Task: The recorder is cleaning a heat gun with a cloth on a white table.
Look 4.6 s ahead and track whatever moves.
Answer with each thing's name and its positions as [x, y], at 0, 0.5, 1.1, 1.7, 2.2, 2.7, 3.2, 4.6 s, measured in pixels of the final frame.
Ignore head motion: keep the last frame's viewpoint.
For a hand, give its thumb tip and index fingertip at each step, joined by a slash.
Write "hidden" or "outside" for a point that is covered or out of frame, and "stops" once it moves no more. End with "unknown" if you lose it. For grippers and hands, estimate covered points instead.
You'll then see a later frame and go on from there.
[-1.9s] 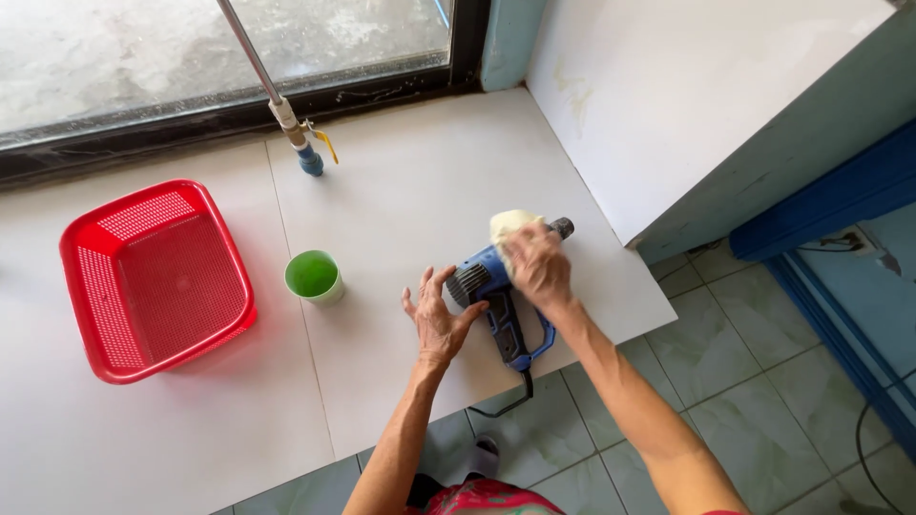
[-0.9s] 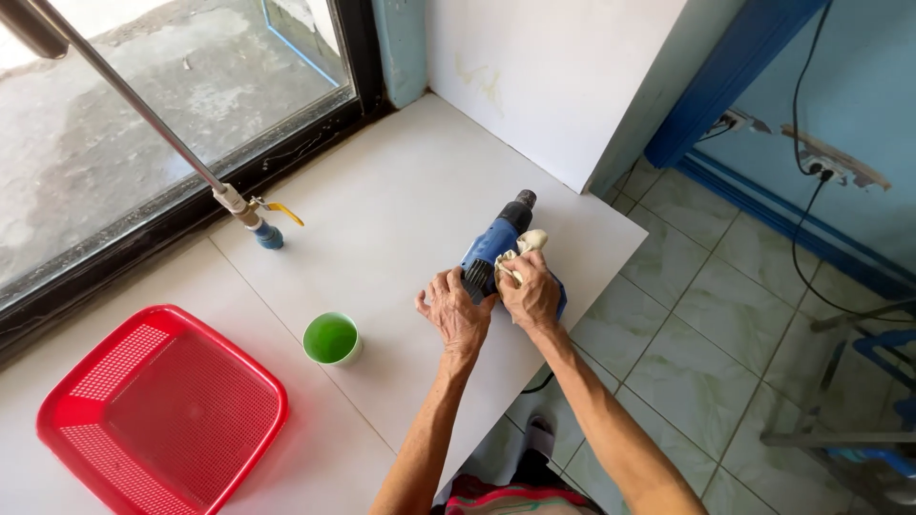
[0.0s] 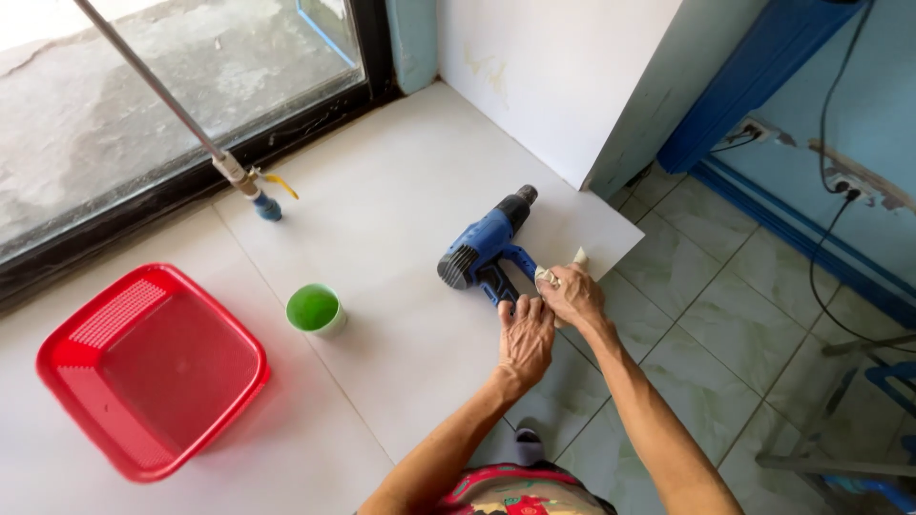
blue and black heat gun: [490, 246] [496, 257] [497, 260] [491, 257] [486, 269] [490, 263] [487, 263] [505, 258]
pale yellow cloth: [561, 272] [546, 339] [528, 285] [524, 254] [491, 265] [521, 273] [501, 235] [541, 228]
left hand: [544, 335]/[547, 312] [499, 350]/[519, 325] [518, 346]/[524, 332] [518, 341]/[519, 335] [519, 343]/[520, 340] [519, 339]/[521, 339] [521, 340]/[521, 340] [527, 340]/[529, 337]
right hand: [539, 281]/[551, 273] [529, 312]/[540, 314] [531, 297]/[524, 282] [517, 294]/[513, 284] [484, 282]/[484, 267] [510, 260]/[514, 256] [490, 244]/[488, 233] [519, 224]/[519, 214]

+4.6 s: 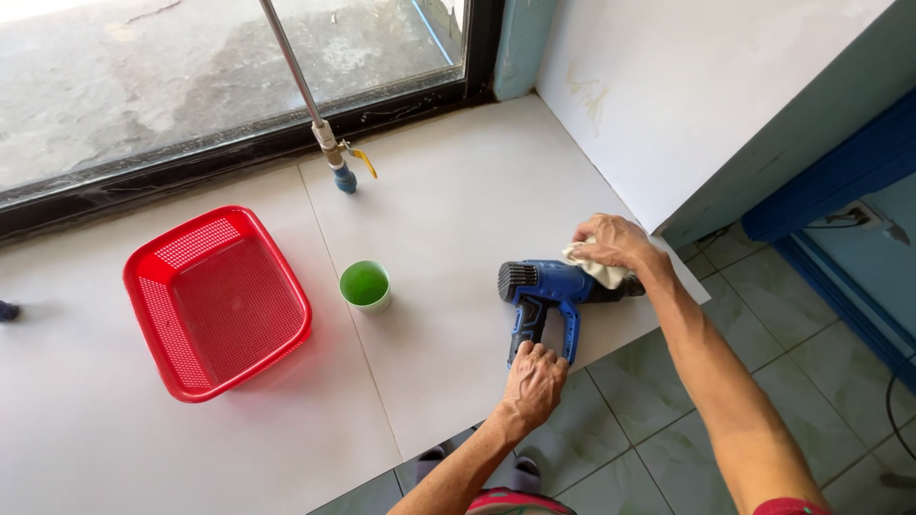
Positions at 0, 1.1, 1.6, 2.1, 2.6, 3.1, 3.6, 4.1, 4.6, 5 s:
pale yellow cloth: [595, 265] [558, 242] [543, 250] [548, 252] [601, 331] [614, 356] [633, 361] [539, 436] stops
left hand: [553, 373]/[557, 370] [554, 371]/[556, 371] [553, 371]/[555, 371] [555, 373]/[556, 374] [575, 321]/[581, 307] [646, 349]/[642, 341] [563, 298]/[573, 298] [581, 354]/[583, 343] [571, 366]/[582, 354] [600, 427]/[627, 412]
right hand: [574, 256]/[577, 246] [553, 279]/[544, 259] [544, 286]/[532, 252] [549, 287]/[546, 269] [668, 349]/[637, 334] [645, 377]/[642, 365] [726, 378]/[704, 365] [734, 371]/[682, 347] [634, 447]/[626, 443] [638, 480]/[634, 475]

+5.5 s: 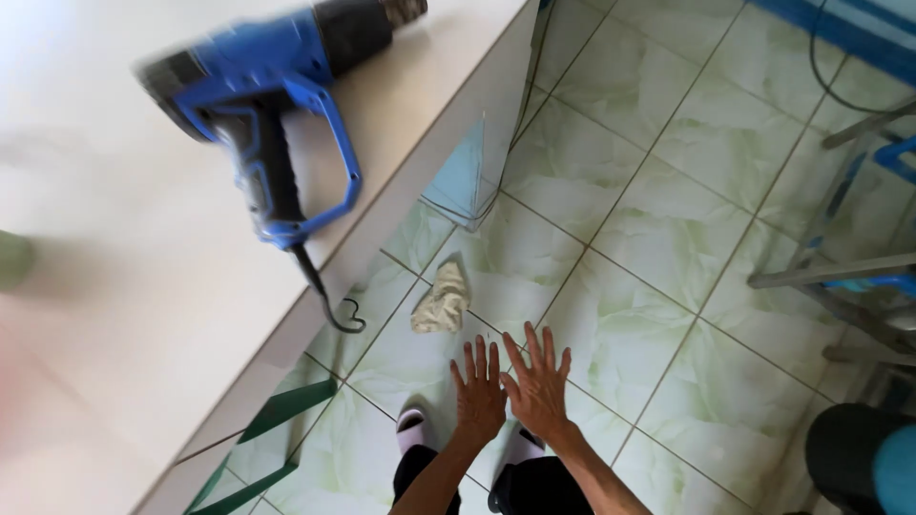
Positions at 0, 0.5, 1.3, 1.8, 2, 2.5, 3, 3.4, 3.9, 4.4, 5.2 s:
blue and black heat gun: [265, 83] [265, 83] [265, 83] [265, 83] [265, 83] [265, 83] [265, 83] [265, 83] [265, 83] [287, 61] [313, 80]
pale yellow cloth: [442, 298] [442, 298] [425, 354] [427, 332] [474, 335] [527, 250] hidden hidden hidden outside outside
left hand: [506, 389]/[490, 344] [471, 358]/[458, 328] [446, 362]/[439, 344] [441, 334]/[444, 330] [466, 318]/[472, 315] [509, 251]/[514, 249] [470, 67]/[509, 93] [435, 44]/[431, 17] [162, 0]/outside [337, 141]/[291, 67] [356, 147]/[332, 95]
right hand: [503, 374]/[506, 338] [470, 353]/[477, 327] [473, 358]/[475, 332] [474, 348]/[478, 321] [499, 319]/[513, 300] [567, 289]/[565, 274] [573, 255]/[562, 241] [555, 191]/[543, 205] outside outside outside

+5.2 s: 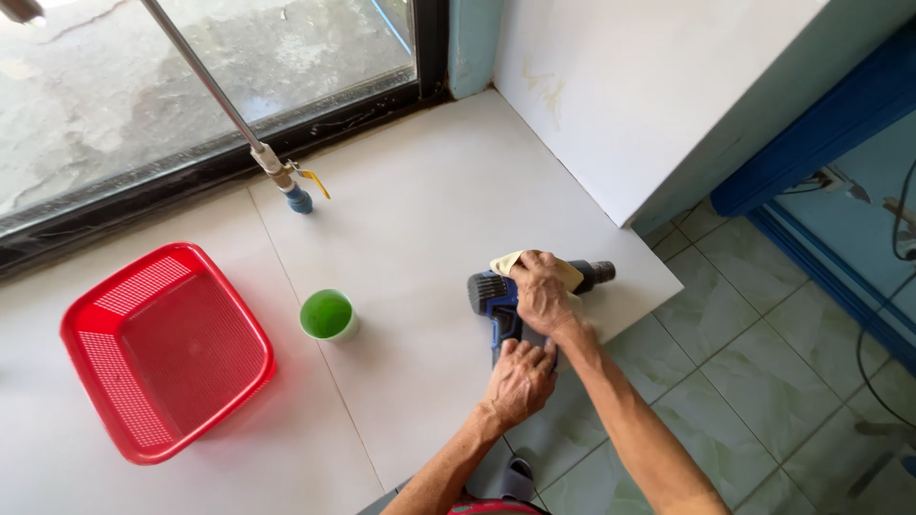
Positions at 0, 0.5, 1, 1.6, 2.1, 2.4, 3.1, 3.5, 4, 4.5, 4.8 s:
pale yellow cloth: [535, 267] [559, 274] [560, 276] [561, 288] [558, 294] [542, 292] [596, 324] [569, 276] [572, 262] [571, 274] [567, 293]
left hand: [553, 376]/[549, 346] [548, 379]/[544, 338] [547, 369]/[544, 338] [549, 372]/[549, 339] [550, 376]/[545, 366] [546, 375]/[545, 358] [551, 379]/[539, 326] stops
right hand: [518, 275]/[510, 268] [568, 271]/[556, 264] [568, 265]/[552, 260] [566, 313]/[560, 309] [551, 317]/[546, 302] [547, 306]/[540, 293] [613, 313]/[618, 301] [574, 277]/[567, 268] [576, 273]/[571, 264] [574, 274]/[573, 275] [560, 313]/[558, 293]

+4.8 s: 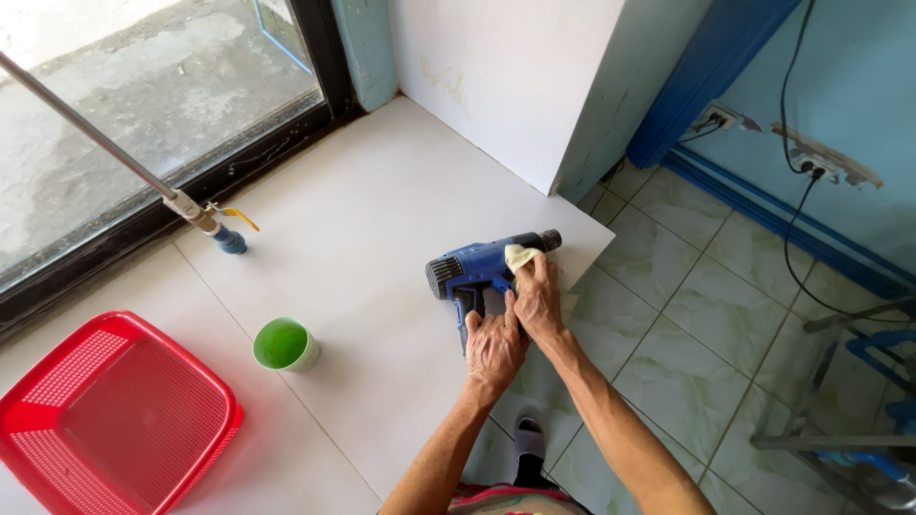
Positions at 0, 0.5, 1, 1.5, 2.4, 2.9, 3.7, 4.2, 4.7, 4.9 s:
pale yellow cloth: [521, 259] [544, 256] [546, 262] [531, 265] [517, 260] [521, 274] [499, 267] [506, 267] [488, 263] [490, 260]
left hand: [524, 331]/[505, 294] [518, 333]/[505, 294] [516, 335]/[503, 291] [516, 336]/[503, 291] [522, 328]/[507, 304] [523, 334]/[508, 305] [518, 334]/[504, 304] [518, 335]/[504, 305] [513, 332]/[505, 324] [514, 335]/[504, 321]
right hand: [519, 279]/[513, 260] [536, 262]/[546, 255] [546, 256]/[555, 245] [532, 256]/[533, 243] [514, 275]/[510, 266] [528, 281]/[520, 272] [503, 277]/[500, 269] [510, 277]/[506, 265] [493, 271]/[490, 264] [498, 270]/[494, 265]

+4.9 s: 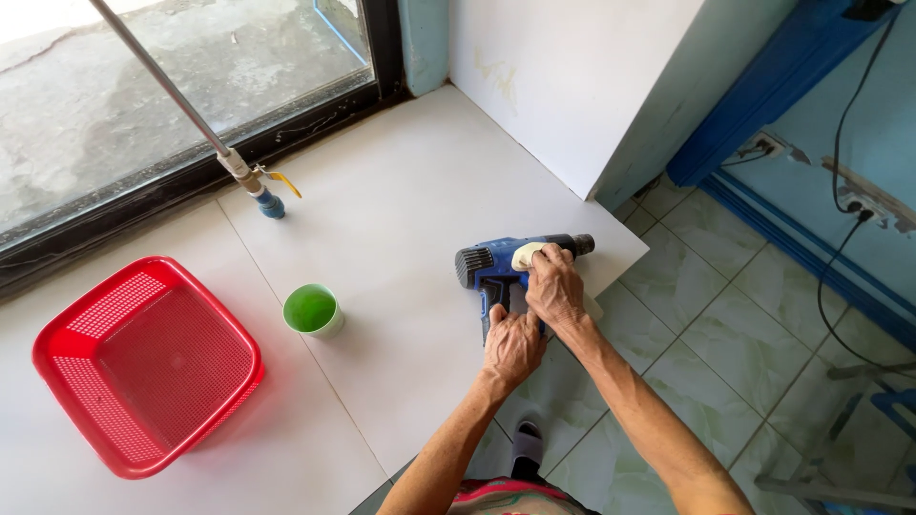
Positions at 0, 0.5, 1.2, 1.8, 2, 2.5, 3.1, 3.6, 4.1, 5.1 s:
pale yellow cloth: [527, 257] [542, 256] [541, 249] [514, 264] [519, 263] [517, 259] [514, 261] [522, 260] [564, 276] [633, 318]
left hand: [540, 335]/[532, 320] [543, 338]/[532, 306] [542, 334]/[532, 303] [540, 334]/[535, 329] [537, 330]/[531, 326] [537, 330]/[536, 310] [539, 330]/[542, 310] [544, 329]/[543, 312] [544, 332]/[533, 303] [603, 320]/[605, 317]
right hand: [534, 269]/[530, 262] [552, 263]/[550, 259] [543, 242]/[539, 240] [511, 279]/[511, 272] [517, 276]/[511, 262] [510, 275]/[504, 264] [494, 279]/[491, 270] [500, 276]/[499, 271] [564, 258]/[555, 246] [665, 312]/[666, 313]

